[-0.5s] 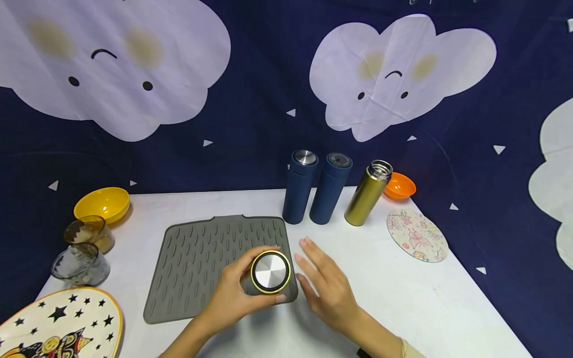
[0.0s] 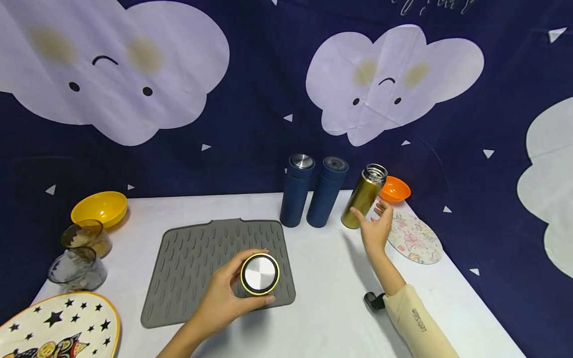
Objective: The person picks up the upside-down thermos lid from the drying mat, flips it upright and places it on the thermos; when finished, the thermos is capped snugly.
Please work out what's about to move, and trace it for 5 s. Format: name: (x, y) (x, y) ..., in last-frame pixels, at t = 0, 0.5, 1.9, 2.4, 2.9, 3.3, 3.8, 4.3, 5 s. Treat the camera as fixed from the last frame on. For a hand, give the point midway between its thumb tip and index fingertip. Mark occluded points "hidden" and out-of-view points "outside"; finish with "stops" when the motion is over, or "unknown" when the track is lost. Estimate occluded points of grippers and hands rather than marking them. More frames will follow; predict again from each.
gold thermos lid with silver top: (260, 274) (259, 272) (337, 214) stops
gold thermos body: (363, 198) (362, 201) (327, 248) (328, 248) (329, 247) (328, 249) stops
left hand: (270, 276) (269, 273) (345, 215) (339, 210) (341, 206) (341, 205) (345, 211) (343, 214) (341, 215)
right hand: (366, 204) (363, 197) (324, 243) stops

